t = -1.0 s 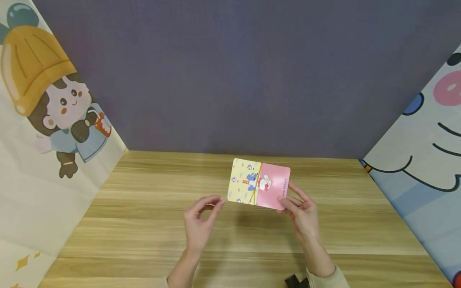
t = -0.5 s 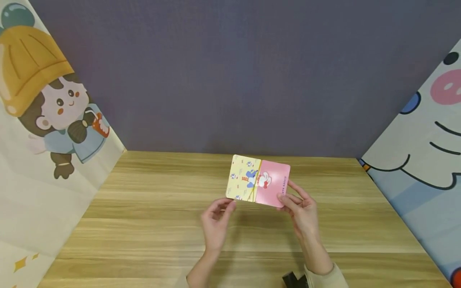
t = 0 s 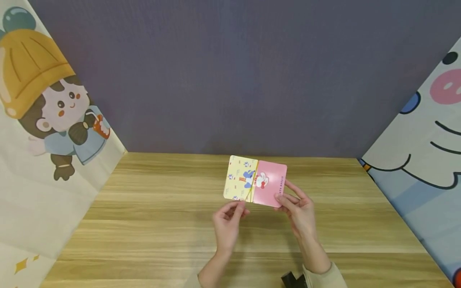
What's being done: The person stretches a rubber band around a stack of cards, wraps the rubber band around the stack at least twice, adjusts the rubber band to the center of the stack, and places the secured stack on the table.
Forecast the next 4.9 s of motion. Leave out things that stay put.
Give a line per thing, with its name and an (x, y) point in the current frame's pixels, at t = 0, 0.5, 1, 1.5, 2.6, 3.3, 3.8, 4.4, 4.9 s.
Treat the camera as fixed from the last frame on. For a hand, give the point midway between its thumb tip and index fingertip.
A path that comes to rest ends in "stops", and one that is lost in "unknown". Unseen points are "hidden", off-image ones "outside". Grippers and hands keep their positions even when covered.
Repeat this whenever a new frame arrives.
yellow and pink cartoon card stack: (255, 182) (251, 183) (249, 184) (248, 184) (254, 193) (253, 197) (250, 194) (245, 192) (245, 193)
yellow rubber band: (254, 182) (250, 183) (249, 184) (248, 184) (254, 193) (253, 197) (250, 194) (245, 192) (245, 193)
left hand: (247, 204) (252, 207) (250, 207) (251, 209) (230, 207) (232, 201) (232, 197) (229, 195) (228, 195)
right hand: (285, 190) (283, 192) (280, 194) (280, 194) (284, 199) (277, 201) (272, 197) (266, 196) (265, 199)

